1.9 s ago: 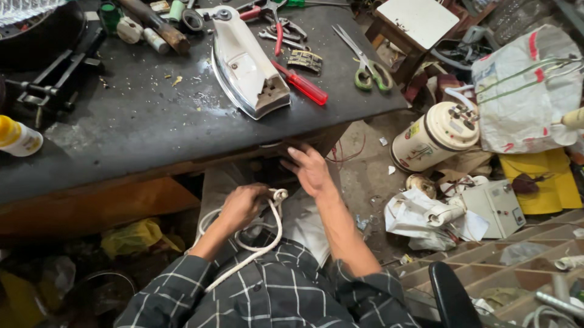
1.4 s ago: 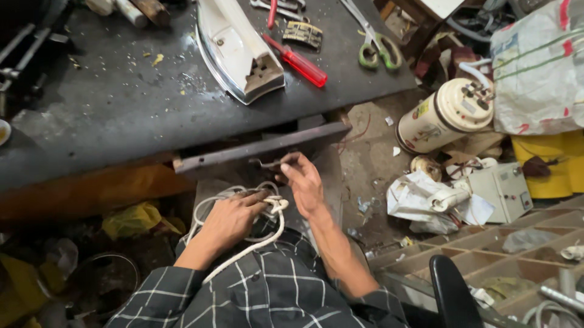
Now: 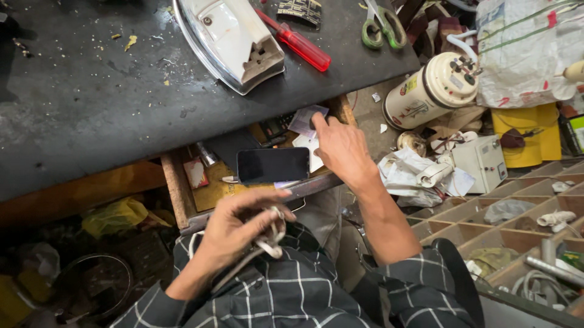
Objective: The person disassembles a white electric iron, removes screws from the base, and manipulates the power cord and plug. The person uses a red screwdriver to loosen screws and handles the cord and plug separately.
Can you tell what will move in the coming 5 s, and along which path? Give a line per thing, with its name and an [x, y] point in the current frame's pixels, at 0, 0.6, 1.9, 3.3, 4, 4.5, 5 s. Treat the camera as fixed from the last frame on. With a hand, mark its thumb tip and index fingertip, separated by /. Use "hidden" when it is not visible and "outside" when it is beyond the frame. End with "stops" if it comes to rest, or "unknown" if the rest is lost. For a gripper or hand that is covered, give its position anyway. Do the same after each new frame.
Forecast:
white power cord: [272, 241] [255, 217] [262, 219] [264, 221] [288, 207] [272, 196] [258, 213]
white plastic iron cover plate: [310, 150] [322, 143] [305, 146] [305, 152] [309, 147] stops
left hand: [274, 213]/[287, 194] [245, 150]/[265, 148] [247, 153]/[271, 147] [251, 156]/[269, 145] [264, 185]/[270, 150] [222, 151]/[220, 122] [231, 150]/[221, 120]
right hand: [317, 148]/[320, 125] [325, 146]/[325, 122] [317, 151]/[322, 131] [305, 155]/[302, 140] [298, 172]/[291, 163] [277, 194]/[273, 180] [259, 217]/[256, 195]

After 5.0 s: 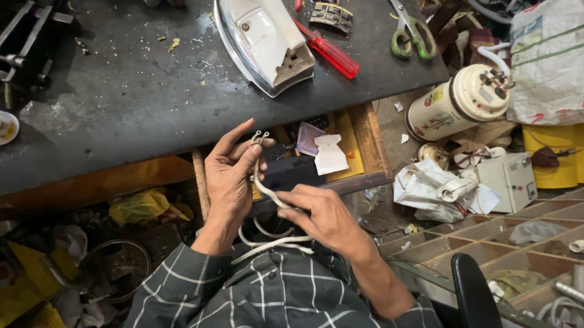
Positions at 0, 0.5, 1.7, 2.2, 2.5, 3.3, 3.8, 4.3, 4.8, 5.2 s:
white power cord: [278, 210] [294, 208] [304, 212] [306, 208] [302, 209] [293, 205] [295, 205] [297, 204] [300, 198] [292, 190]
left hand: [258, 148]/[250, 120] [251, 167]/[252, 138] [285, 179]/[287, 150] [283, 179]/[283, 144] [281, 175]/[272, 134] [272, 163]/[263, 130] [262, 158]/[261, 131] [262, 161]/[265, 131] [267, 162]/[264, 128] [267, 145]/[263, 116]
right hand: [279, 214]/[277, 193] [299, 207]/[291, 191] [290, 183]/[288, 169] [295, 173]/[294, 162] [293, 172]/[291, 160] [289, 175]/[286, 153] [290, 166]/[290, 153] [292, 170]/[292, 164] [293, 165]/[286, 157] [294, 162]/[290, 151]

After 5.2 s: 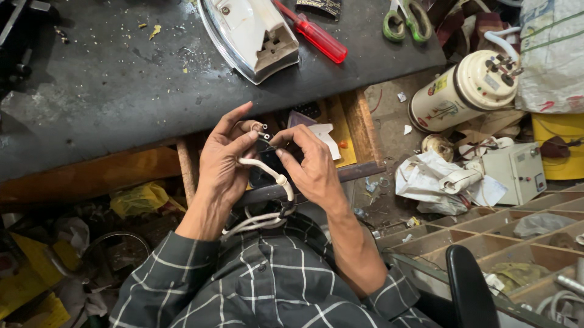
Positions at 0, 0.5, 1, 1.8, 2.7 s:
white power cord: [279, 180] [286, 184] [291, 187] [294, 189] [263, 179]
left hand: [253, 134]/[249, 105] [265, 137]/[254, 107] [271, 144]/[263, 114] [280, 154]/[283, 143] [224, 134]/[238, 132]
right hand: [281, 152]/[277, 140] [288, 144]/[285, 123] [281, 146]/[280, 135] [288, 144]/[290, 137] [73, 45]/[52, 36]

